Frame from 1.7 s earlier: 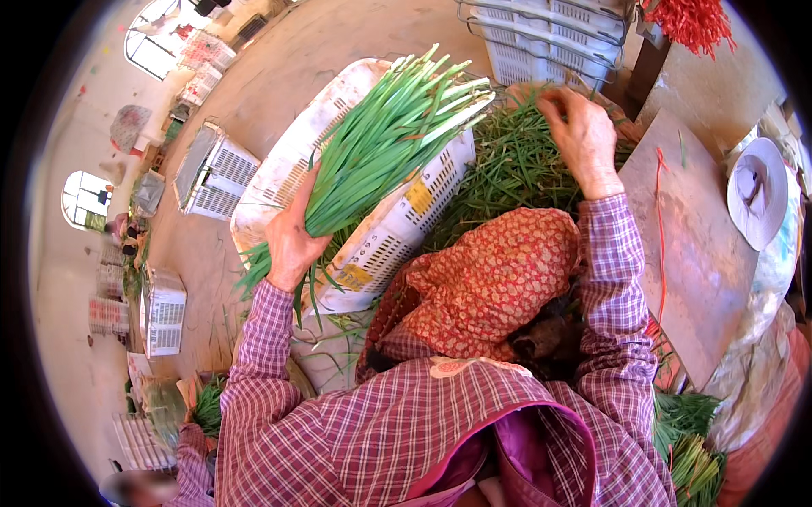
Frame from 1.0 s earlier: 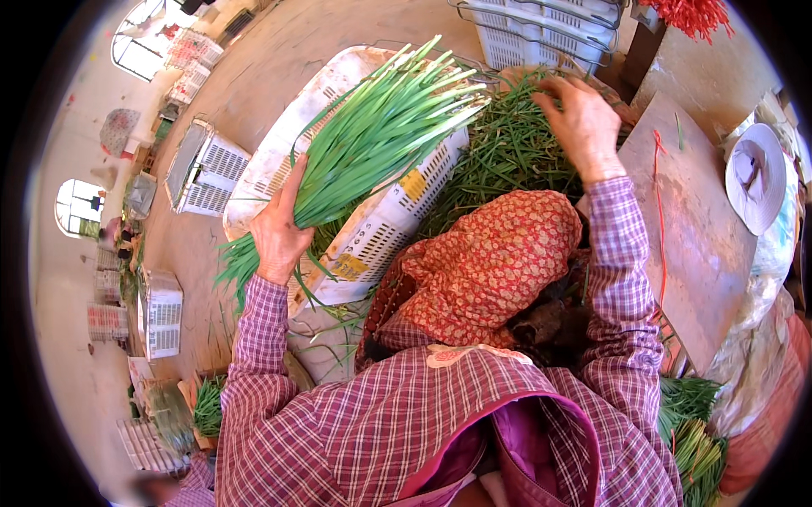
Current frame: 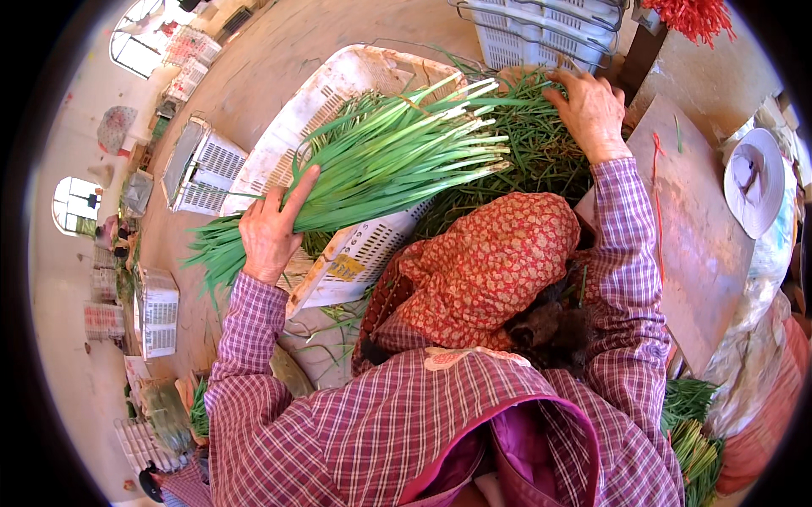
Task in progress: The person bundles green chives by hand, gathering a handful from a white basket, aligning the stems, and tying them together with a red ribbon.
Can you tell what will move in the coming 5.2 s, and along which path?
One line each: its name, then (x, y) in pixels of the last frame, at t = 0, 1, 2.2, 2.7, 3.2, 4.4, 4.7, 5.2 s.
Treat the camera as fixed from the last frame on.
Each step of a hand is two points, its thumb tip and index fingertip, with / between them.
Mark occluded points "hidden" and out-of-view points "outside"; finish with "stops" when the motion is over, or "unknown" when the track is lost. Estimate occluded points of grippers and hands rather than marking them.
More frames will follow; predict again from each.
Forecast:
bunch of green chives: (362, 171) (357, 154) (324, 169) (342, 175) (355, 179) (345, 185) (353, 193) (355, 195)
left hand: (289, 221)/(315, 167) (287, 218)/(289, 165) (310, 241)/(318, 210) (338, 259)/(337, 219) (353, 258)/(345, 218) (327, 280)/(354, 256) (321, 289)/(360, 262) (324, 290)/(358, 263)
right hand: (552, 87)/(559, 81) (487, 125)/(490, 116) (528, 121)/(529, 99) (406, 79)/(427, 63) (413, 100)/(431, 95) (407, 103)/(421, 98) (536, 64)/(538, 34) (501, 88)/(502, 81)

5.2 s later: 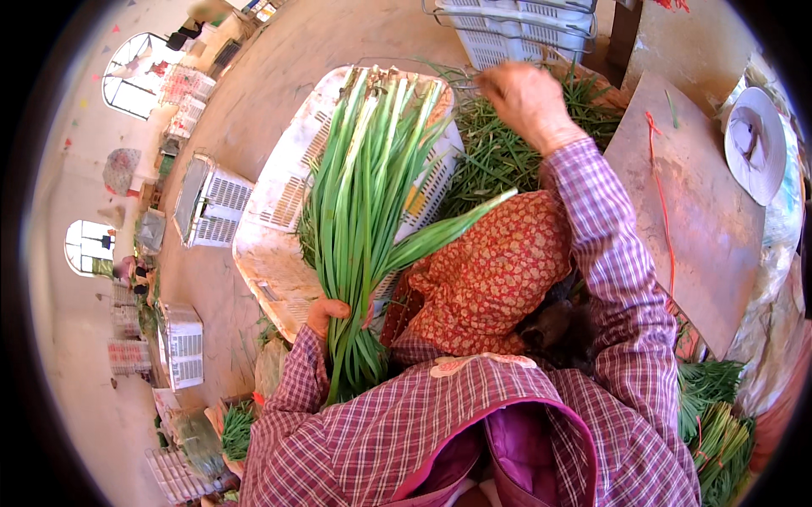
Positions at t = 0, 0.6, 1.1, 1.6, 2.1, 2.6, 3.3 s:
bunch of green chives: (360, 215) (378, 228) (366, 184) (541, 157) (543, 159) (446, 223) (476, 249)
left hand: (340, 309)/(371, 280) (357, 303)/(362, 271) (369, 257)/(371, 225) (575, 265)/(524, 149) (375, 116)/(419, 98) (333, 161)/(415, 70) (371, 145)/(444, 105)
right hand: (486, 92)/(487, 84) (426, 121)/(413, 92) (463, 185)/(478, 156) (556, 131)/(515, 126) (592, 187)/(539, 163) (529, 241)/(513, 142) (392, 137)/(401, 114)

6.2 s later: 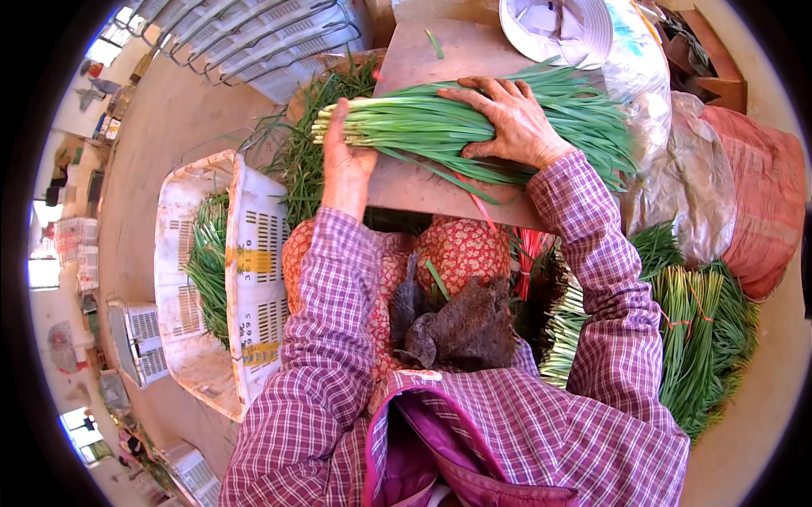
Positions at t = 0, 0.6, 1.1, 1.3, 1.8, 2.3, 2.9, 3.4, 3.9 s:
bunch of green chives: (469, 124) (472, 128) (475, 115) (485, 92) (462, 119) stops
bunch of green chives: hidden hidden hidden hidden hidden (219, 282) (209, 279) (218, 265) (204, 305)
red ribbon strand: (475, 200) (475, 200) (447, 34) (520, 37) hidden hidden hidden hidden hidden
left hand: (331, 105)/(340, 101) (447, 166)/(435, 91) (468, 143)/(465, 83) (486, 125)/(486, 54) (174, 287)/(172, 292) (210, 278)/(201, 297) (208, 266)/(194, 273) (221, 260)/(201, 263) (199, 293)/(190, 290)
right hand: (465, 149)/(440, 88) (452, 95)/(446, 50) (446, 47)/(463, 44) (519, 43)/(528, 42) (337, 173)/(322, 146) (291, 216)/(282, 206) (262, 238)/(253, 229) (256, 244)/(249, 236) (191, 269)/(196, 233)

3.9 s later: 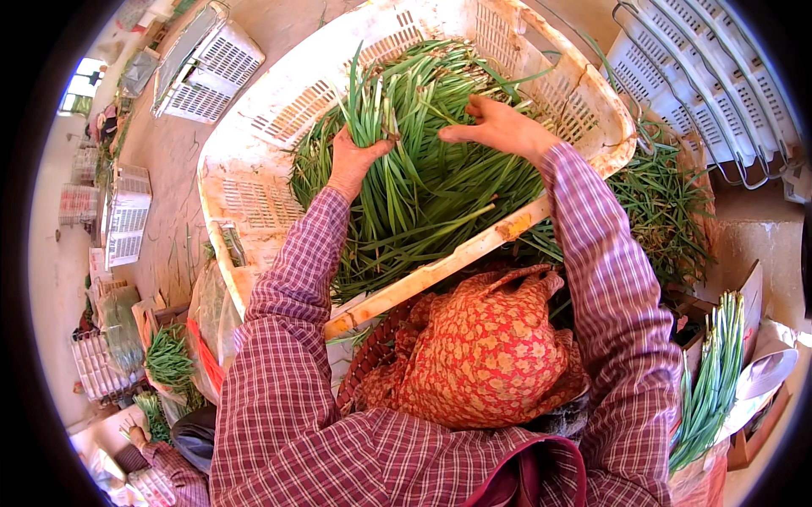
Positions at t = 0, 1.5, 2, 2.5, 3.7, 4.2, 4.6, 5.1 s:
bunch of green chives: (378, 158) hidden (658, 112) (672, 152) hidden (385, 418) (318, 304) (310, 280)
left hand: (392, 144)/(380, 123) (441, 236)/(451, 208) (383, 102)/(391, 80) (635, 45)/(645, 9) unknown

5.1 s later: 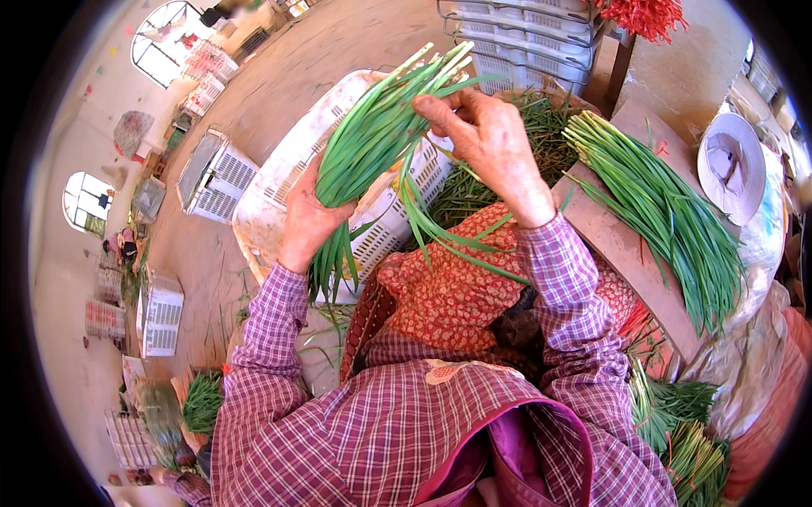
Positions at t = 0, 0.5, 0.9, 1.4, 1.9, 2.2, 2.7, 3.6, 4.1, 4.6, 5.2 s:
bunch of green chives: (362, 152) (363, 150) (344, 185) (328, 189) (309, 206) (314, 206) (318, 210) (331, 208) (335, 216) (336, 225) (341, 221)
left hand: (356, 204)/(339, 154) (348, 198)/(333, 142) (343, 227)/(336, 191) (336, 221)/(336, 199) (311, 237)/(320, 230) (315, 244)/(327, 229) (318, 251)/(326, 230) (335, 256)/(337, 223) (330, 263)/(340, 232) (328, 272)/(329, 234) (334, 262)/(329, 227)
right hand: (427, 107)/(445, 117) (436, 103)/(447, 119) (585, 59)/(592, 61) (381, 157)/(409, 114) (497, 97)/(497, 89) (419, 138)/(433, 109) (434, 127)/(436, 98) (397, 148)/(406, 113) (419, 124)/(425, 117) (464, 92)/(473, 72) (538, 86)/(544, 84)

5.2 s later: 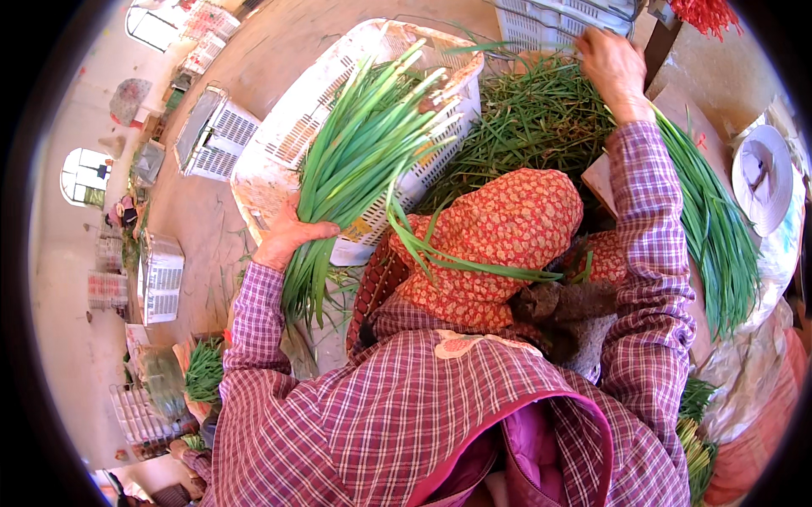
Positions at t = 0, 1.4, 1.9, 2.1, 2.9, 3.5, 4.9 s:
bunch of green chives: (345, 184) (359, 147) (357, 155) (359, 160) (355, 161) (328, 161) (478, 218)
left hand: (337, 231)/(332, 190) (356, 193)/(354, 157) (359, 202)/(358, 167) (360, 206)/(359, 172) (354, 202)/(362, 179) (324, 197)/(345, 196) (432, 99)/(459, 70)
right hand: (576, 47)/(582, 47) (488, 94)/(487, 87) (445, 85)/(441, 73) (448, 71)/(447, 59) (423, 148)/(433, 132) (555, 121)/(571, 95) (504, 169)/(518, 137)

